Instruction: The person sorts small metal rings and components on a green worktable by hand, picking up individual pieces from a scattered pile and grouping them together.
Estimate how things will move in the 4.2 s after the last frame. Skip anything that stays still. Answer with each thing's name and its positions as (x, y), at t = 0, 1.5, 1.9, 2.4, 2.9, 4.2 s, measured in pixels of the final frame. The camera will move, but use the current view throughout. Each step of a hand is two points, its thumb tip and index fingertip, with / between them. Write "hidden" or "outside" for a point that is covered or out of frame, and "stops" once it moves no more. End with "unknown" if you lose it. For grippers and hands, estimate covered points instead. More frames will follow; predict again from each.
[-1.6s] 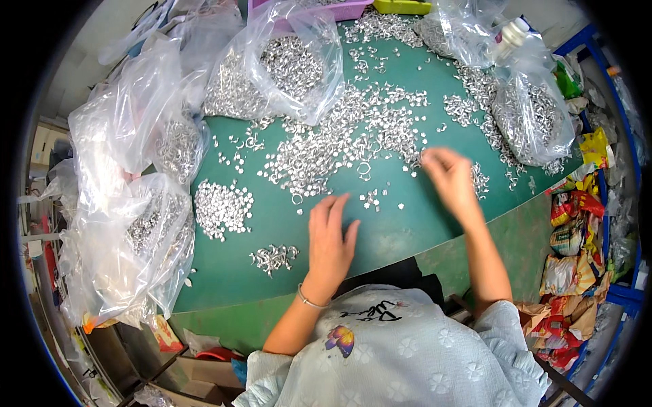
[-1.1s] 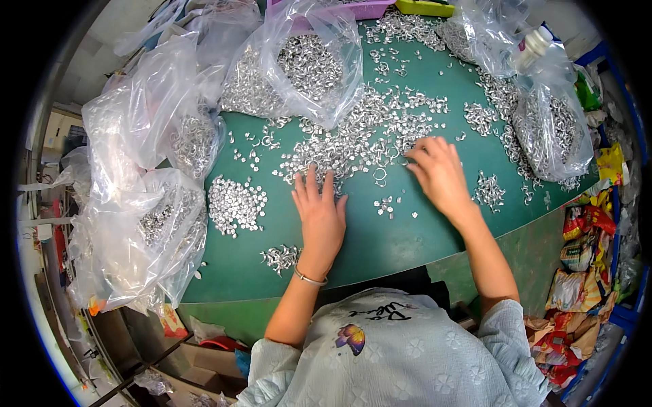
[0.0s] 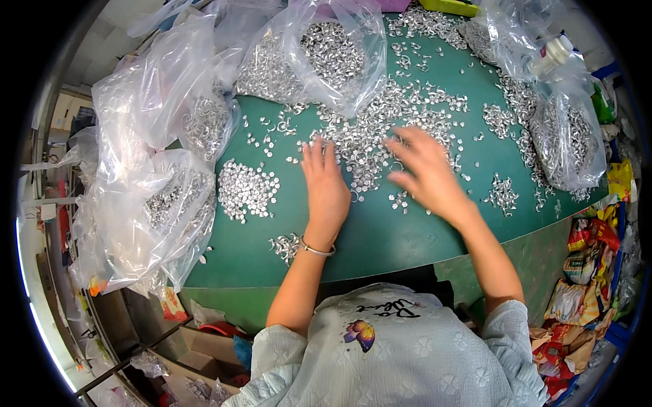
silver metal ring: hidden (335, 198) (340, 211) (370, 220) (374, 221) hidden
left hand: (336, 170)/(331, 144) (339, 205)/(334, 189) (344, 220)/(339, 198) (362, 228)/(355, 202) (384, 231)/(375, 205) (351, 158)/(357, 132)
right hand: (399, 171)/(397, 141) (496, 120)/(501, 112) (379, 212)/(369, 185) (371, 212)/(369, 210) (382, 211)/(378, 214) (387, 184)/(385, 168)

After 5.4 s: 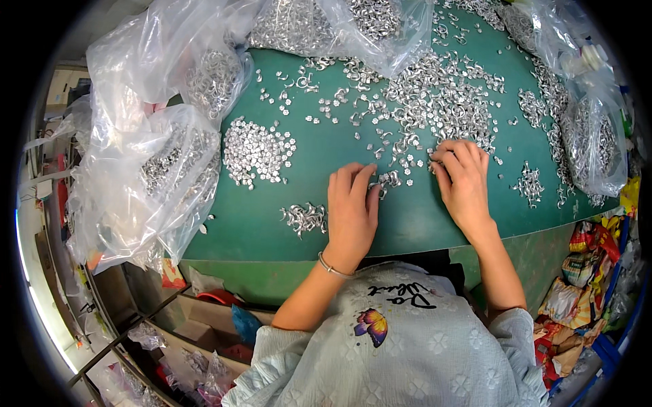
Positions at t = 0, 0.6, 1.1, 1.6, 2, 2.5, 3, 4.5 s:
left hand: (380, 188)/(377, 168) (373, 193)/(370, 179) (372, 178)/(367, 160) (376, 200)/(372, 192) (353, 205)/(350, 199) (366, 210)/(363, 202) (361, 203)/(361, 185) (335, 194)/(336, 178)
right hand: (434, 165)/(433, 155) (414, 185)/(410, 167) (434, 183)/(437, 174) (402, 186)/(403, 181) (396, 189)/(399, 182) (386, 214)/(384, 195) (412, 219)/(414, 212) (378, 173)/(377, 164)

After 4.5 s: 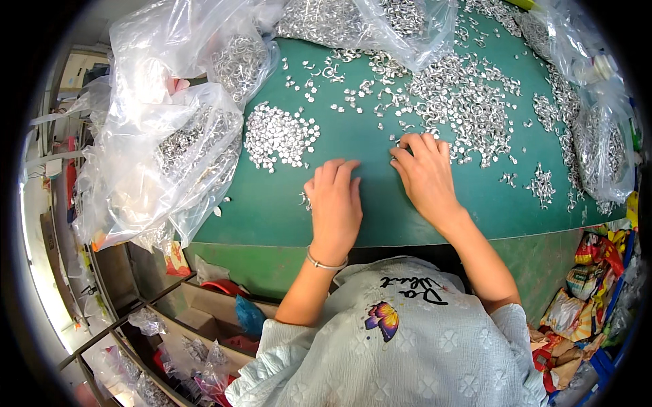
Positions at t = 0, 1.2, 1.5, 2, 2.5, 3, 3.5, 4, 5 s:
small bunch of curved metal pieces: (307, 200) (340, 198) (337, 199) (330, 203) (335, 199) (340, 199) (338, 203) (340, 197) (315, 205)
left hand: (355, 182)/(357, 166) (351, 197)/(342, 177) (342, 204)/(336, 187) (331, 208)/(324, 186) (340, 204)/(332, 191) (336, 201)/(333, 193) (349, 204)/(338, 184) (343, 201)/(341, 187) (405, 158)/(407, 150)
right hand: (398, 165)/(397, 155) (497, 186)/(501, 178) (410, 190)/(411, 180) (375, 204)/(372, 191) (385, 186)/(375, 173) (359, 191)/(351, 185) (384, 192)/(387, 189) (531, 186)/(536, 179) (460, 164)/(461, 157)

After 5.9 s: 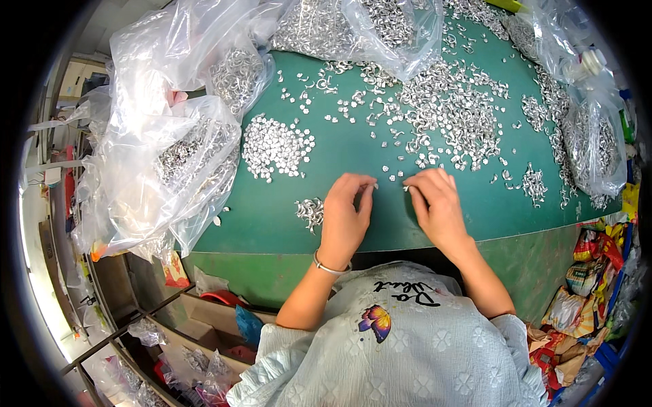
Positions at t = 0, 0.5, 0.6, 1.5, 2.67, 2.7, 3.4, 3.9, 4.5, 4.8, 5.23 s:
left hand: (368, 191)/(370, 182) (338, 208)/(338, 202) (337, 209)/(337, 202) (327, 206)/(324, 201) (407, 156)/(405, 139) (408, 156)/(405, 140) (409, 162)/(408, 157) (331, 208)/(332, 200) (339, 210)/(339, 201) (352, 209)/(352, 194) (381, 219)/(382, 202)
right hand: (414, 188)/(412, 183) (470, 179)/(470, 176) (479, 176)/(480, 174) (364, 209)/(362, 197) (426, 145)/(421, 135) (426, 146)/(423, 137) (443, 159)/(433, 153) (511, 177)/(516, 172) (468, 169)/(472, 167) (450, 199)/(450, 191) (431, 148)/(433, 145)

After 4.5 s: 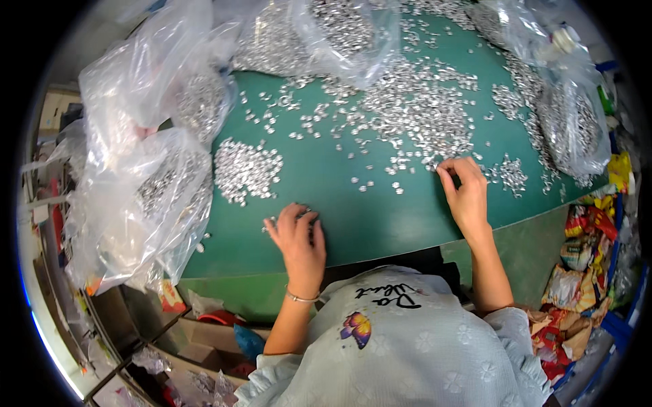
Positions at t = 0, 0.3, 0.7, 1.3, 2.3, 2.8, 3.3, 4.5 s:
silver metal ring: hidden hidden hidden (426, 135) (425, 153) (473, 119) hidden hidden
left hand: (316, 225)/(314, 216) (327, 223)/(325, 209) (358, 229)/(356, 213) (365, 163)/(363, 149) (388, 139)/(390, 116) (380, 135)/(389, 119) (373, 126)/(380, 112) (384, 141)/(393, 129)
right hand: (441, 169)/(445, 166) (426, 201)/(425, 193) (400, 152)/(403, 149) (436, 131)/(433, 130) (423, 154)/(425, 149) (477, 111)/(468, 108) (452, 119)/(450, 110) (457, 127)/(457, 118)

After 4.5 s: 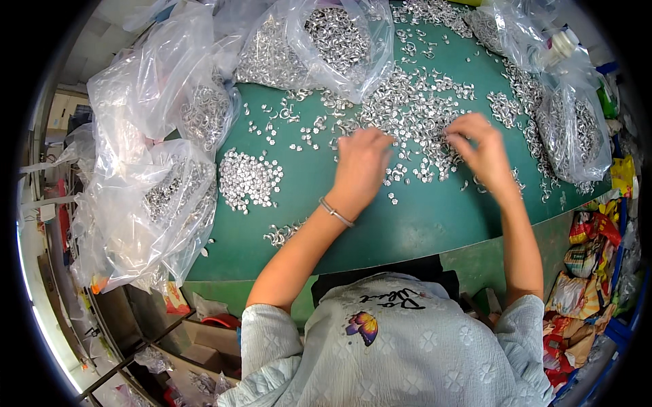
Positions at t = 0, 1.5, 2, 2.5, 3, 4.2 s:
left hand: (382, 152)/(390, 140) (354, 194)/(366, 194) (319, 232)/(326, 220) (369, 165)/(366, 136) (385, 141)/(383, 115) (361, 146)/(364, 133)
right hand: (454, 137)/(454, 128) (368, 217)/(365, 206) (403, 178)/(401, 170) (461, 127)/(466, 126) (414, 160)/(429, 130) (439, 148)/(438, 139)

